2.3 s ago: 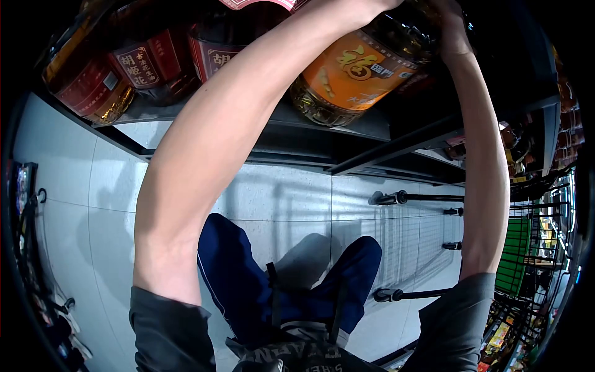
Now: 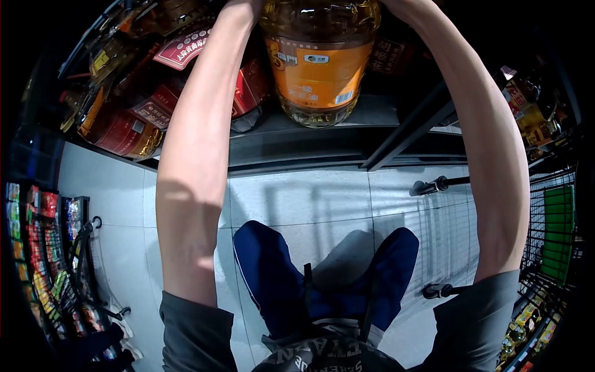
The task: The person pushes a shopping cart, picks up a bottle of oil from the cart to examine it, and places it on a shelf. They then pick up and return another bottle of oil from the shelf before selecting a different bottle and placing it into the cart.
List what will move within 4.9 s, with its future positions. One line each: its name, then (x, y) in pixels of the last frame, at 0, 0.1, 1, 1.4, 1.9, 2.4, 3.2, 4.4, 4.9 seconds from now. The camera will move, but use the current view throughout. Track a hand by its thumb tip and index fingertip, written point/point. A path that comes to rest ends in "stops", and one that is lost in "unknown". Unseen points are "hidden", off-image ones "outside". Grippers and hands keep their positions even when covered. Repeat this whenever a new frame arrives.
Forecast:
large oil bottle with orange label: (319, 58) (319, 58) (317, 51) (323, 50) (242, 53) stops
left hand: outside outside outside outside (179, 66)/(170, 53) (96, 119)/(110, 122) (113, 95)/(122, 97) (123, 96)/(129, 103) (126, 103)/(132, 110)
right hand: outside outside outside outside outside (105, 98)/(87, 73) (147, 44)/(138, 26) (134, 54)/(144, 40) (146, 64)/(146, 45)

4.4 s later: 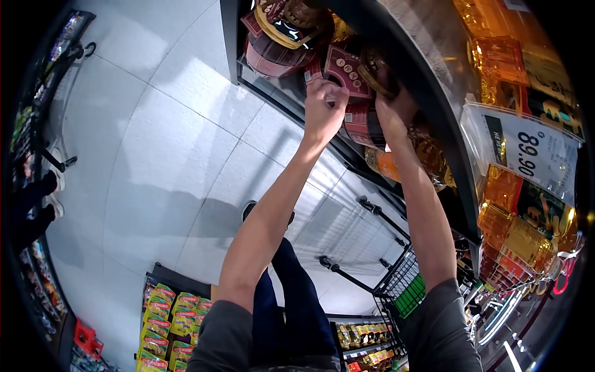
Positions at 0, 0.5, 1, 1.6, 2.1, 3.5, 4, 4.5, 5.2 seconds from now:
left hand: (346, 89)/(341, 95) (343, 98)/(337, 101) (304, 67)/(285, 66) (320, 50)/(326, 66) (270, 81)/(282, 96) unknown
right hand: (380, 73)/(390, 70) (373, 87)/(384, 68) (372, 78)/(390, 73) (372, 86)/(391, 73) (373, 99)/(408, 79) unknown

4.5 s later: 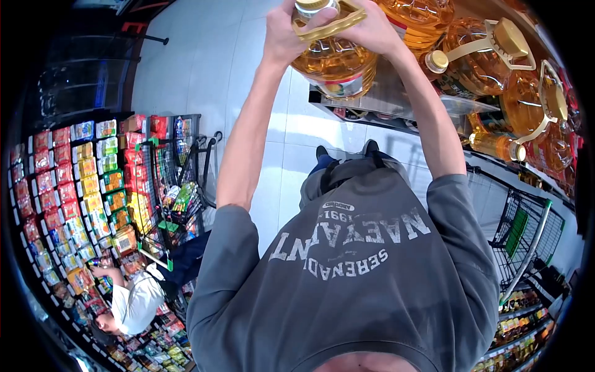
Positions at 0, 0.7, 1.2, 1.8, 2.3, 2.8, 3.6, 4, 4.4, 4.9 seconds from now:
large oil bottle with corn label and gold cap: (335, 56) (324, 77) (338, 75) (348, 70) (343, 64) (353, 64) (359, 65) (359, 62) (357, 62) (349, 63)
left hand: (334, 8)/outside (313, 56)/(329, 29) (324, 66)/(334, 30) (349, 22)/(331, 7) outside outside outside outside outside outside
right hand: (320, 27)/outside (300, 60)/(346, 28) (332, 90)/(374, 48) (394, 48)/(375, 36) (358, 1)/outside (374, 1)/outside (386, 1)/outside (389, 3)/outside (391, 3)/outside (391, 16)/(397, 9)

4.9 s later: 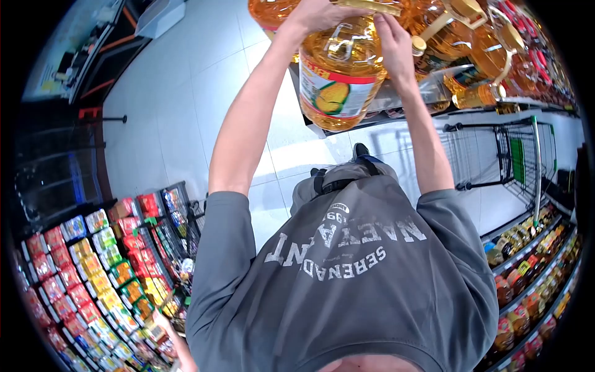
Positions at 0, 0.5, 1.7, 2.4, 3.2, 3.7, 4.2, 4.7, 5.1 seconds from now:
large oil bottle with corn label and gold cap: (340, 73) (339, 66) (330, 67) (339, 57) (339, 57) hidden hidden hidden hidden
left hand: outside outside/(385, 8) (334, 35)/(309, 13) (437, 144)/(438, 130) (508, 174)/(510, 168) (540, 151)/(543, 147) (547, 145)/(550, 140) (540, 148)/(542, 140) (546, 150)/(547, 142)
right hand: (378, 18)/(374, 10) (383, 51)/(401, 43) (336, 106)/(368, 64) (462, 131)/(462, 118) (511, 175)/(510, 173) (540, 162)/(542, 163) (549, 190)/(553, 197) (544, 193)/(544, 197) (548, 191)/(548, 194)

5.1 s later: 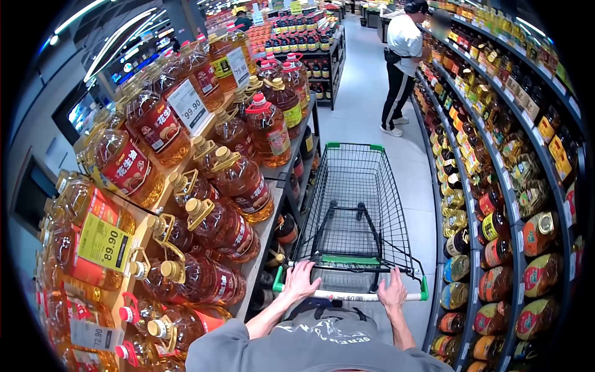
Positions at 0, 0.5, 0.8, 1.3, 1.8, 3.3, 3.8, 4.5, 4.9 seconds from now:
wire shopping cart with green trim: (356, 214) (355, 190) (354, 178) (352, 160) (352, 147) (346, 119) (336, 114) (315, 108) (303, 106)
left hand: (319, 280)/(312, 262) (328, 232)/(319, 217) (332, 207)/(323, 194) (333, 175)/(325, 165) (339, 149)/(332, 143) (349, 106)/(344, 101) (349, 97)/(342, 94) (345, 86)/(337, 85) (338, 81)/(330, 82)
right hand: (384, 281)/(392, 270) (386, 232)/(394, 222) (387, 207)/(393, 197) (385, 172)/(389, 166) (386, 148)/(390, 143) (382, 100)/(382, 96) (376, 89)/(374, 85) (359, 75)/(356, 72) (348, 69)/(344, 67)

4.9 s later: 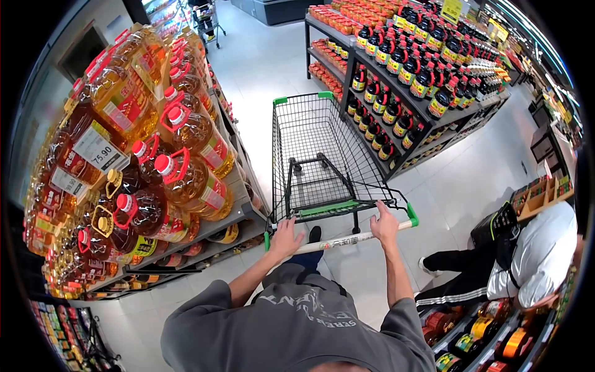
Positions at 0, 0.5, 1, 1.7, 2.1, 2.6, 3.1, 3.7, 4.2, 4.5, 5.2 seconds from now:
wire shopping cart with green trim: (321, 160) (300, 123) (284, 101) (269, 80) (264, 68) (262, 59) (255, 52) (242, 51) (237, 47) (236, 44) (234, 42)
left hand: (303, 233)/(294, 218) (307, 197)/(292, 184) (295, 162)/(281, 149) (276, 122)/(264, 118) (266, 106)/(256, 102) (260, 93)/(252, 90) (252, 84)/(245, 82) (242, 75)/(237, 73) (238, 69)/(233, 67) (238, 66)/(232, 64) (223, 61)/(221, 61)
right hand: (375, 217)/(378, 203) (366, 172)/(366, 159) (350, 134)/(349, 124) (323, 102)/(324, 96) (310, 86)/(311, 81) (301, 75)/(302, 70) (290, 65)/(292, 62) (278, 59)/(280, 57) (273, 54)/(274, 52) (271, 52)/(272, 50) (230, 49)/(228, 49)

